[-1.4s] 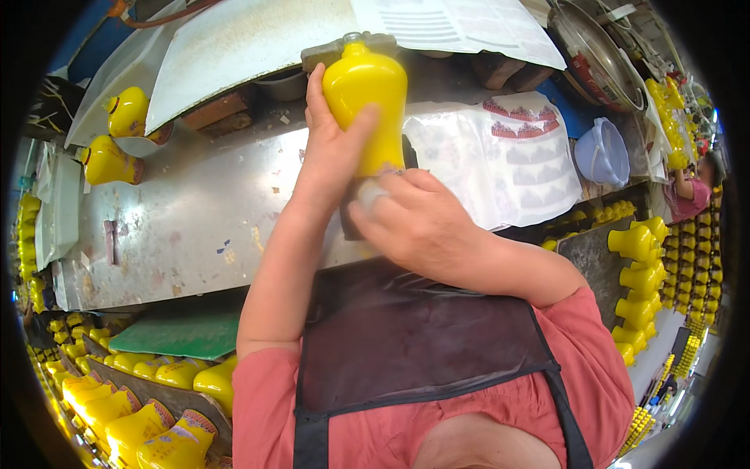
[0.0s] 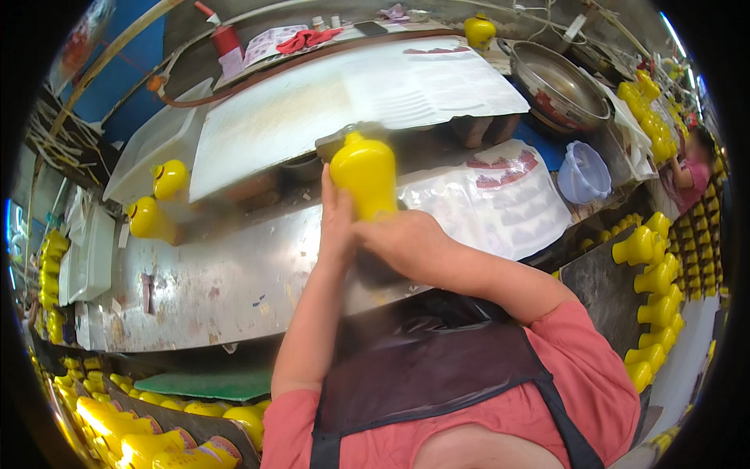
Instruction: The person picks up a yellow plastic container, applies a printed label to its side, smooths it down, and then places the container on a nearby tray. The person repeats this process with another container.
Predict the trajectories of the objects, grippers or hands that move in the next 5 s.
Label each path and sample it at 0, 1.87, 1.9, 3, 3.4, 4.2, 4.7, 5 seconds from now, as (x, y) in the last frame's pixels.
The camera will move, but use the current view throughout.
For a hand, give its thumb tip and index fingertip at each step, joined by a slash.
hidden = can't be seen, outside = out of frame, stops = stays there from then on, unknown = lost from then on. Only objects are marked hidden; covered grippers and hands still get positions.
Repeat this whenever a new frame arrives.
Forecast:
yellow vase-shaped bottle: (367, 182) (362, 195) stops
brown scraper card: hidden (453, 157) (452, 155) (461, 150) (449, 139) (468, 119) (479, 107) (500, 154)
translucent white cover sheet: (428, 82) (428, 82) (428, 82) (429, 86) (433, 75) (418, 70) (407, 77) (399, 92)
left hand: (340, 187)/(327, 165) (359, 208)/(332, 179) (360, 209)/(333, 180) (362, 211)/(335, 180) (360, 211)/(336, 180) (359, 213)/(332, 181) (358, 212)/(325, 178) (357, 206)/(322, 179)
right hand: (374, 246)/(366, 235) (434, 124)/(435, 120) (429, 123)/(431, 119) (438, 122)/(444, 124) (435, 105)/(436, 108) (411, 90)/(407, 89) (464, 66)/(470, 71) (494, 117)/(490, 106)

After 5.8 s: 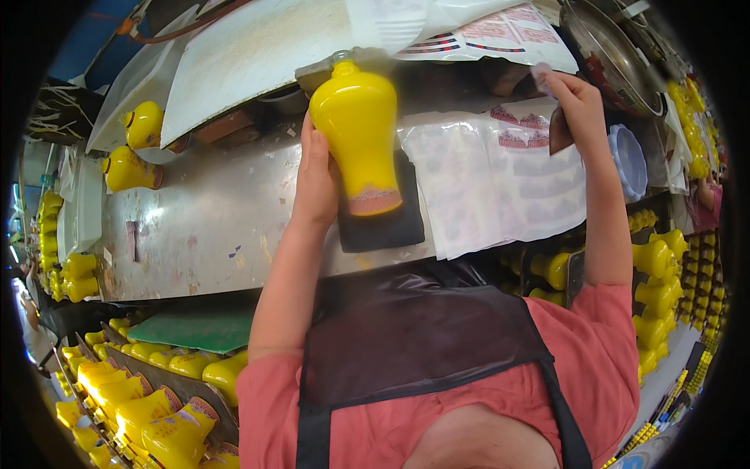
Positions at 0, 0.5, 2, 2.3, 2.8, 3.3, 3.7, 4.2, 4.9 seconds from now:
brown scraper card: (560, 132) (489, 271) (403, 169) (416, 180) (425, 210) (417, 200) (421, 195) (414, 185) (421, 211)
clear decal label with red lettering: (543, 79) (402, 135) (354, 116) (353, 119) (359, 123) (357, 123) (360, 124) (360, 125) (355, 122)
left hand: (315, 127)/(325, 104) (404, 173)/(395, 145) (369, 148)/(347, 89) (369, 148)/(316, 89) (349, 162)/(311, 118) (352, 155)/(314, 113) (351, 164)/(313, 116) (339, 85)/(336, 78) (360, 151)/(309, 108)
right hand: (547, 76)/(539, 70) (442, 194)/(398, 147) (372, 124)/(353, 89) (378, 125)/(374, 72) (392, 156)/(404, 96) (378, 145)/(393, 79) (382, 143)/(393, 80) (361, 125)/(380, 65) (380, 160)/(402, 90)

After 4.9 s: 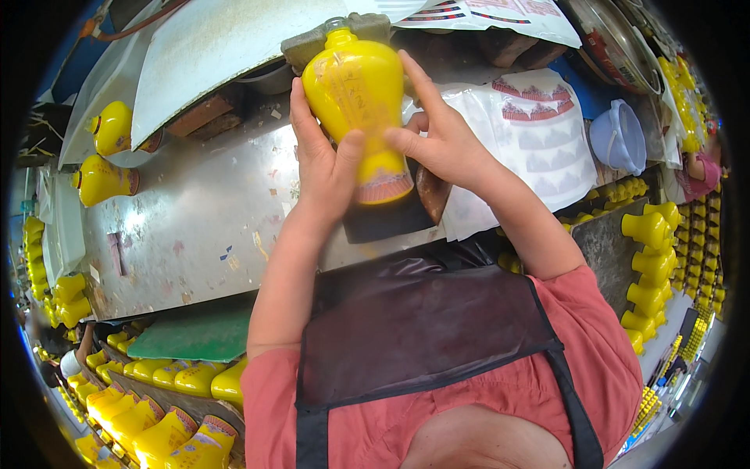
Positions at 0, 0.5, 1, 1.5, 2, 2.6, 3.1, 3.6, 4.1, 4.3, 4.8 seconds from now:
brown scraper card: (431, 192) (429, 193) (428, 193) (447, 157) (420, 153) (429, 150) (438, 148) (444, 48) (394, 162) (429, 143) (430, 179)
right hand: (385, 139)/(402, 61) (382, 141)/(404, 60) (381, 141)/(403, 59) (409, 79)/(402, 54) (363, 81)/(370, 39) (382, 101)/(362, 58) (377, 104)/(344, 61) outside/(401, 1) (405, 184)/(388, 183) (424, 123)/(413, 103) (394, 138)/(390, 90)

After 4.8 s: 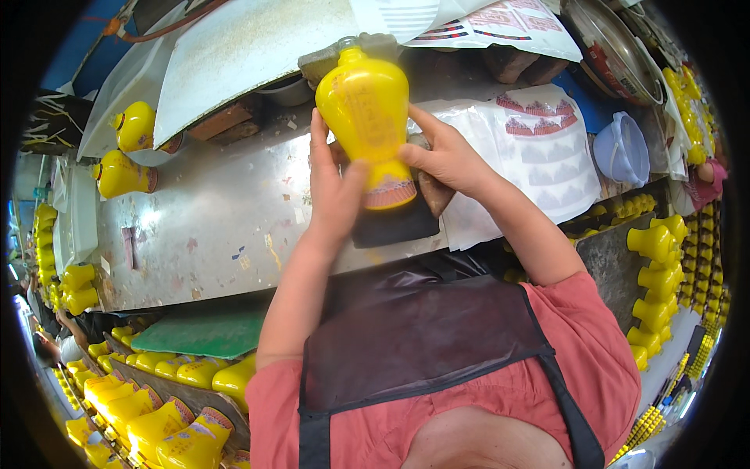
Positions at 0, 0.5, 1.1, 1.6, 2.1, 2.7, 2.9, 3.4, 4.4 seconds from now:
brown scraper card: (435, 190) (436, 190) (398, 78) (413, 172) (417, 168) (428, 162) (409, 56) (356, 55) (366, 215)
clear decal label with red lettering: (368, 111) (365, 110) (370, 112) (364, 115) (370, 112) (376, 112) (388, 115) (390, 114) (382, 116)
left hand: (359, 157)/(317, 112) (359, 153)/(316, 111) (359, 114)/(306, 77) (331, 75)/(342, 71) (340, 74)/(346, 74) (335, 93)/(335, 71) (348, 104)/(339, 76) (366, 80)/(343, 60) (350, 60)/(345, 56)
right hand: (401, 150)/(399, 105) (397, 145)/(393, 100) (410, 74)/(408, 49) (379, 121)/(365, 70) (373, 123)/(368, 64) (391, 102)/(381, 64) (406, 45)/(394, 29) (357, 43)/(353, 28) (388, 219)/(379, 210)

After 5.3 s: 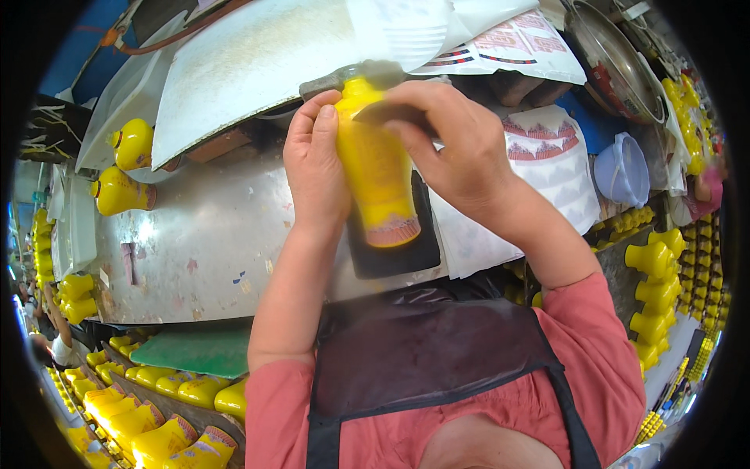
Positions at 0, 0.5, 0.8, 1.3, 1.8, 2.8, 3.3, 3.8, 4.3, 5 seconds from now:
yellow vase-shaped bottle: (376, 161) (376, 158) (378, 160) (374, 158) (368, 157) (366, 159) (365, 153) (363, 152) (362, 150) (368, 153)
brown scraper card: (391, 116) (351, 85) (376, 82) (389, 180) (399, 221) (391, 80) (407, 203) (421, 202) (403, 216) (469, 193)
clear decal label with red lettering: (373, 150) (380, 147) (389, 149) (360, 145) (355, 147) (373, 148) (366, 143) (375, 142) hidden hidden
left hand: (325, 106)/(338, 95) (333, 117)/(328, 94) (371, 125)/(320, 85) (332, 93)/(340, 84) (313, 92)/(338, 90) (389, 187)/(307, 131) (342, 172)/(315, 127) (392, 223)/(347, 162) (392, 219)/(333, 161) (371, 168)/(312, 124)
right hand: (395, 134)/(392, 111) (349, 74)/(341, 58) (377, 69)/(369, 54) (409, 192)/(402, 187) (414, 213)/(415, 208) (393, 73)/(386, 52) (419, 227)/(413, 219) (415, 195)/(419, 188) (419, 199)/(420, 190) (444, 131)/(437, 120)

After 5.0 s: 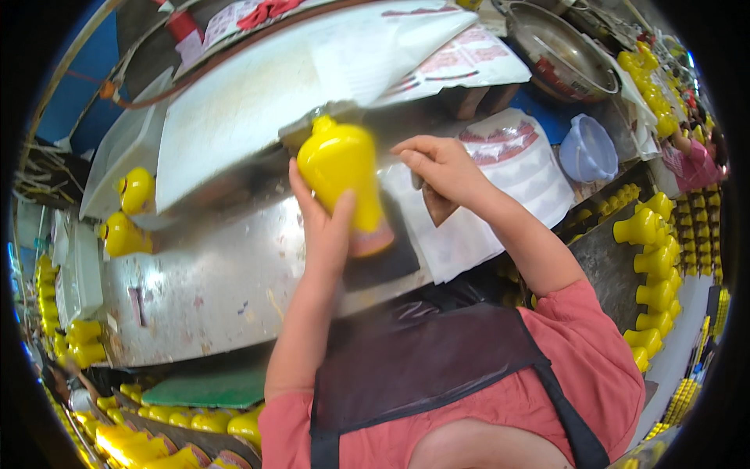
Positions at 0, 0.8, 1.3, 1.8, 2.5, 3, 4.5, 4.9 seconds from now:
brown scraper card: (437, 202) (509, 103) (448, 109) (429, 38) (625, 13) (534, 241) (421, 99) (397, 83)
translucent white cover sheet: (381, 50) (381, 50) (380, 36) (365, 5) outside (547, 144) (462, 198) (462, 198)
left hand: (347, 193)/(293, 163) (345, 211)/(303, 176) (344, 211)/(304, 176) (349, 211)/(307, 176) (348, 201)/(305, 168) (337, 188)/(307, 162) (348, 208)/(306, 175) (356, 212)/(312, 176)
right hand: (405, 152)/(399, 144) (495, 65)/(493, 60) (416, 77)/(400, 66) outside unknown

